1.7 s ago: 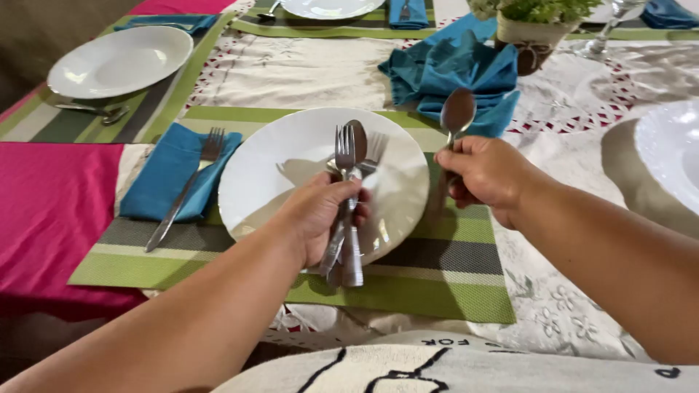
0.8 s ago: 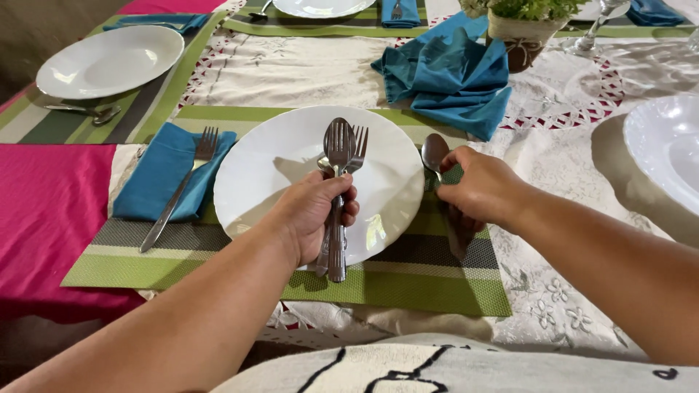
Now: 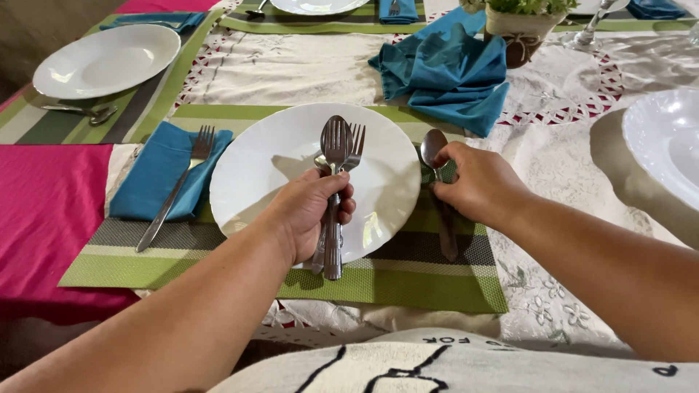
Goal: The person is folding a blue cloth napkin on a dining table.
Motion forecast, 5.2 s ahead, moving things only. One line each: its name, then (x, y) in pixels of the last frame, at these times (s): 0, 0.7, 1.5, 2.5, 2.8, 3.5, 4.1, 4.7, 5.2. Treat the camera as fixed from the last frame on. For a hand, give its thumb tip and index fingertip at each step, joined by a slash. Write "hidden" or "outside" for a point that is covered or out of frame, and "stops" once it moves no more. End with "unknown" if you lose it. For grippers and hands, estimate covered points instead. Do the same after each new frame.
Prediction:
metal spoon: (440, 194) (468, 175) stops
bunch of forks and spoons: (333, 198) (268, 184) (167, 157) (344, 171) (329, 165) (358, 100) (420, 42) (616, 107) outside
blue cloth napkin: (459, 100) (459, 100) (459, 100) (459, 100) (448, 77) (413, 68) (519, 117) outside outside
left hand: (346, 174)/(344, 179) (284, 152)/(277, 164) (190, 129)/(179, 138) (376, 143)/(367, 154) (355, 131)/(349, 144) (371, 16)/(365, 67) (447, 26)/(490, 50) (694, 52)/(683, 65) outside
right hand: (436, 189)/(440, 164) (410, 167)/(421, 139) (420, 170)/(438, 138) (460, 134)/(469, 95) (449, 122)/(456, 76) (395, 42)/(382, 54) outside outside outside

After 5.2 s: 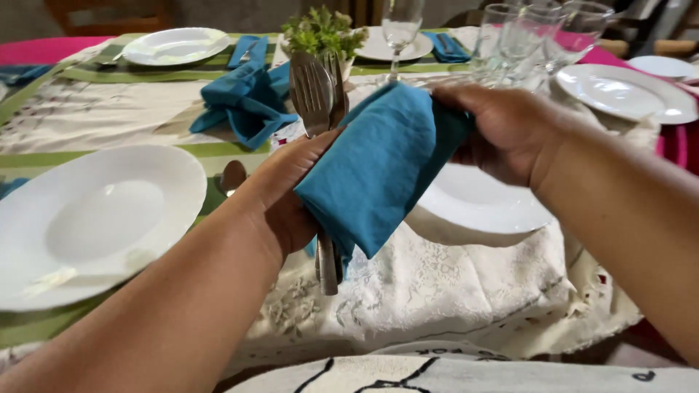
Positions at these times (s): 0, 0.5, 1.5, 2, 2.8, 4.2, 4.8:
bunch of forks and spoons: (322, 175) (292, 166) (408, 171) (393, 152) (462, 157) (481, 90) (421, 114)
blue cloth napkin: (380, 164) (353, 167) (482, 166) (464, 153) (437, 161) (508, 142) (504, 153)
left hand: (352, 119)/(369, 132) (313, 112)/(334, 134) (417, 127)/(414, 152) (410, 122)/(403, 141) (501, 183)/(449, 148) (497, 89)/(483, 92) (445, 86)/(433, 100)
right hand: (437, 84)/(422, 101) (430, 119)/(425, 124) (493, 140)/(483, 139) (483, 127)/(477, 130) (492, 104)/(479, 113) (512, 130)/(492, 125) (530, 88)/(515, 106)

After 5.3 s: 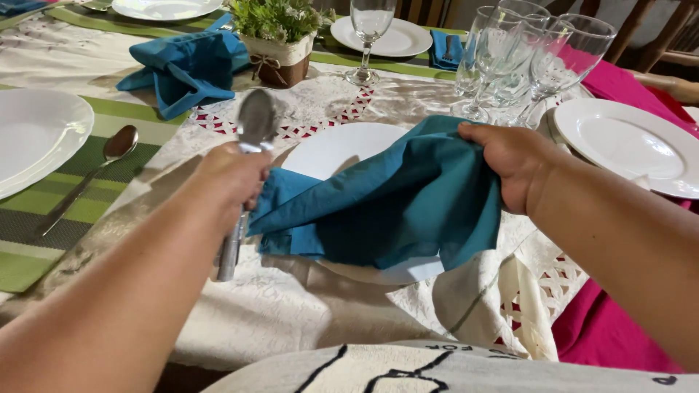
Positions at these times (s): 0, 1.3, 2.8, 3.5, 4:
bunch of forks and spoons: (245, 183) (348, 207) (337, 216) stops
blue cloth napkin: (388, 202) (440, 81) (413, 174) (402, 128) (410, 158)
left hand: (278, 157)/(270, 165) (375, 209)/(375, 165) (393, 130)/(389, 118) (368, 100)/(325, 68) (410, 104)/(377, 90)
right hand: (461, 126)/(444, 145) (500, 6)/(500, 5) (388, 162)/(386, 99) (439, 67)/(430, 69) (411, 98)/(399, 94)

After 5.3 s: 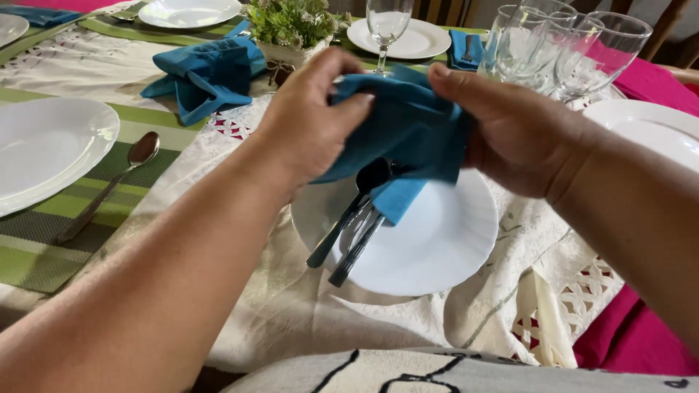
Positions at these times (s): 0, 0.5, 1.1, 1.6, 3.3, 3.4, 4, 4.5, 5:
blue cloth napkin: (399, 133) (410, 140) (428, 128) (430, 128) (381, 49) (385, 72) (384, 56) (375, 143) (405, 128)
left hand: (368, 98)/(365, 85) (389, 99)/(388, 81) (410, 112)/(407, 95) (424, 92)/(421, 80) (315, 17)/outside (316, 34)/(300, 7) (353, 19)/(336, 8) (357, 205)/(348, 190) (414, 147)/(418, 112)
right hand: (439, 73)/(414, 98) (452, 67)/(433, 72) (486, 39)/(464, 42) (476, 39)/(459, 39) (518, 26)/(506, 20) (520, 33)/(504, 29) (509, 35)/(500, 36) (483, 167)/(481, 166) (412, 155)/(400, 145)

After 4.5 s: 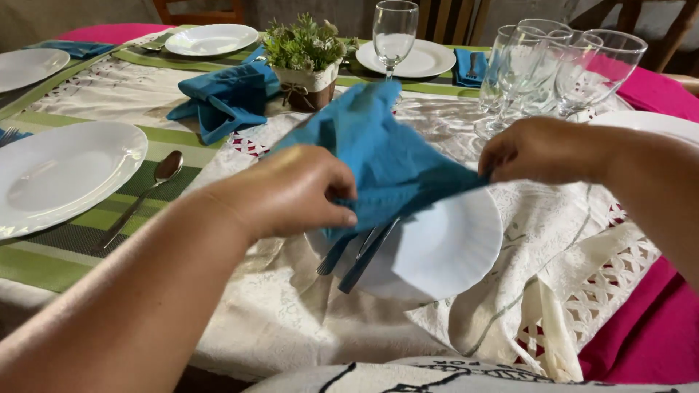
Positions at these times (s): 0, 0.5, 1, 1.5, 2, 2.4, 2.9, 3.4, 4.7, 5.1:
blue cloth napkin: (377, 158) (402, 143) (444, 77) (436, 95) (442, 98) (411, 121) (405, 149) (418, 147) (420, 168) (412, 167)
left hand: (359, 218)/(352, 204) (411, 162)/(413, 128) (308, 169)/(322, 169) (247, 148)/(245, 135) (246, 155)/(244, 126) (217, 157)/(214, 140) (228, 191)/(233, 182) (243, 188)/(246, 192) (274, 183)/(239, 178) (271, 201)/(259, 191)
right hand: (485, 178)/(484, 177) (411, 169)/(399, 159) (625, 35)/(607, 27) (635, 68)/(625, 64) unknown

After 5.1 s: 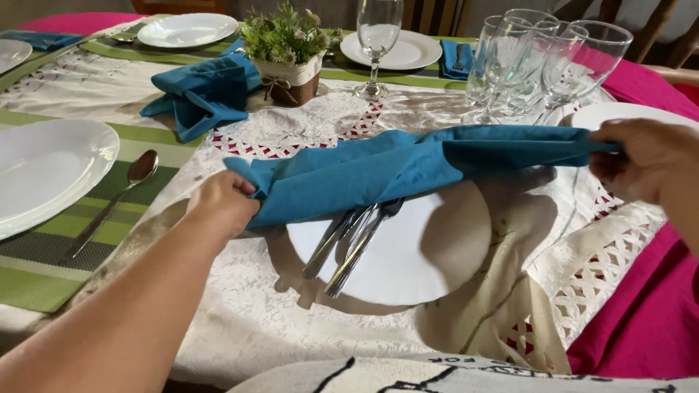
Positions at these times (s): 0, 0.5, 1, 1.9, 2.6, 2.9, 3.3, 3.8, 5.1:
blue cloth napkin: (404, 166) (386, 137) (386, 179) (384, 181) (357, 149) (348, 128) (356, 118) (349, 127) (338, 141)
left hand: (261, 203)/(247, 193) (241, 88)/(239, 83) (279, 161)/(308, 175) (308, 189)/(303, 178) (221, 141)/(226, 130) (253, 156)/(250, 148) (319, 169)/(314, 158) (353, 195)/(353, 194) (367, 140)/(363, 141)
right hand: (595, 130)/(599, 130) (556, 141)/(563, 140) (570, 136)/(575, 133) (566, 139)/(572, 135) (602, 114)/(607, 115) (570, 106)/(571, 108) (518, 114)/(526, 110) (511, 127)/(517, 122) (435, 182)/(430, 180)

